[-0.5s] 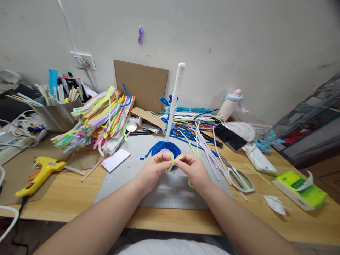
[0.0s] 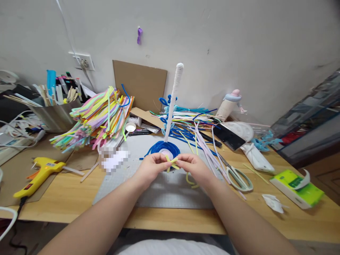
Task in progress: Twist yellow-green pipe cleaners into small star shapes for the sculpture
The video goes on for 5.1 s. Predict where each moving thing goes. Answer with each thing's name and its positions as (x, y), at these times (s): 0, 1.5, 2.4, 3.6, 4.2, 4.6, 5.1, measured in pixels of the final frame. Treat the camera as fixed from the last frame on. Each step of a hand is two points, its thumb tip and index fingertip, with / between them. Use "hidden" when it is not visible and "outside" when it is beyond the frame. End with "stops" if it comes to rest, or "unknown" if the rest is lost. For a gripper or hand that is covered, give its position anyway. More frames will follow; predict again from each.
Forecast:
left hand: (173, 163)/(169, 165) (172, 159)/(168, 161) (173, 169)/(173, 169) (175, 164)/(170, 164) (173, 161)/(170, 164) (166, 156)/(164, 156) (173, 162)/(167, 167)
right hand: (175, 162)/(174, 165) (174, 167)/(169, 168) (180, 167)/(174, 166) (174, 163)/(175, 165) (174, 163)/(175, 165) (171, 167)/(166, 167) (174, 167)/(169, 167)

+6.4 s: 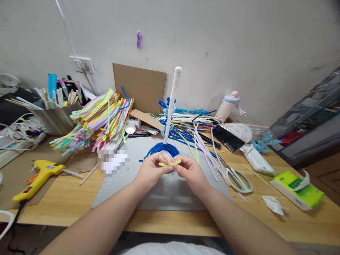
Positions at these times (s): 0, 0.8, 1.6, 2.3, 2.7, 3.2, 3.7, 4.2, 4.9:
yellow-green pipe cleaner star: (170, 164) (169, 165) (167, 161) (171, 173) (171, 169) (170, 163) stops
left hand: (175, 167)/(166, 167) (173, 169)/(171, 167) (170, 162)/(167, 161) (173, 174)/(171, 175) (172, 169)/(172, 170) (172, 165)/(168, 164) (174, 165)/(171, 164) (175, 167)/(172, 166) (173, 165)/(171, 164)
right hand: (173, 165)/(173, 167) (171, 166)/(170, 167) (173, 168)/(170, 169) (180, 172)/(171, 175) (176, 174)/(171, 171) (172, 167)/(173, 169) (172, 165)/(173, 166) stops

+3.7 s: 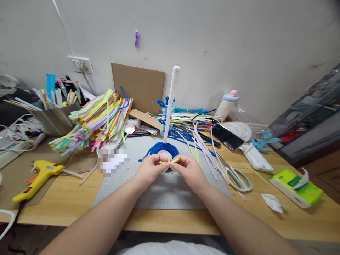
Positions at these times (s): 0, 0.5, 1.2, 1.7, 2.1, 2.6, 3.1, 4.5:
left hand: (173, 164)/(170, 164) (174, 167)/(171, 166) (172, 164)/(170, 163) (170, 160)/(166, 162) (173, 169)/(171, 171) (169, 166)/(170, 165) (171, 164)/(168, 166) (172, 162)/(167, 166)
right hand: (171, 164)/(172, 166) (170, 165)/(171, 166) (171, 164)/(172, 165) (171, 169)/(168, 170) (175, 166)/(172, 167) (176, 170)/(169, 168) (172, 164)/(170, 165) (169, 164)/(174, 168)

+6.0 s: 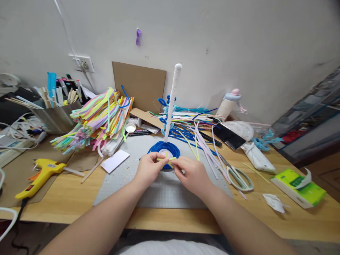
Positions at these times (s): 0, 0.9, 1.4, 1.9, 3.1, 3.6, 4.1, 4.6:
yellow-green pipe cleaner star: (168, 160) (170, 174) (171, 167) (172, 162) (173, 161) (172, 162) (171, 160) (169, 160)
left hand: (170, 159)/(167, 160) (172, 168)/(169, 174) (172, 166)/(169, 168) (174, 162)/(169, 162) (175, 164)/(173, 160) (175, 166)/(173, 166) (171, 161)/(171, 161) (173, 162)/(170, 163)
right hand: (176, 167)/(169, 166) (181, 170)/(172, 170) (177, 169)/(177, 171) (175, 162)/(173, 163) (173, 162)/(173, 164) (175, 163)/(173, 164) (173, 162)/(175, 165) (174, 168)/(172, 172)

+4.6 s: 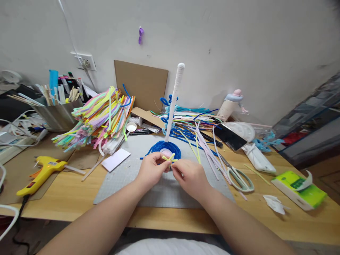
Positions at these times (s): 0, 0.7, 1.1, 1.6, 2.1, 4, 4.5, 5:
yellow-green pipe cleaner star: (170, 159) (173, 176) (171, 163) (171, 164) (172, 167) (170, 160) (172, 170) (169, 183)
left hand: (174, 161)/(171, 162) (174, 175)/(174, 177) (172, 163)/(169, 162) (174, 164)/(171, 164) (176, 167)/(171, 170) (171, 160)/(168, 160) (176, 169)/(173, 167) (172, 182)/(172, 175)
right hand: (175, 168)/(172, 172) (179, 171)/(177, 173) (176, 166)/(175, 170) (172, 164)/(173, 164) (173, 167)/(173, 165) unknown

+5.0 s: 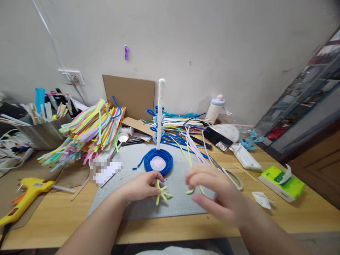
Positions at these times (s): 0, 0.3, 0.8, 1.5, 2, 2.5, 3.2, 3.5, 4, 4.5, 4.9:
yellow-green pipe cleaner star: (161, 192) (153, 190) (157, 187) (164, 183) (164, 183) (164, 183) (164, 183) hidden hidden hidden hidden
yellow-green pipe cleaner with bent end: (190, 161) (191, 165) (188, 149) (200, 164) (197, 169) (196, 169) (197, 171) (196, 172) (183, 194) (204, 180) (206, 180)
left hand: (164, 191)/(165, 183) (154, 192)/(154, 182) (159, 196)/(160, 198) (170, 169)/(166, 170) (166, 168)/(164, 168) (166, 168)/(165, 168) (168, 170)/(167, 170) (166, 172)/(169, 175) (165, 172)/(167, 174) (164, 171)/(168, 171) (167, 173)/(170, 170)

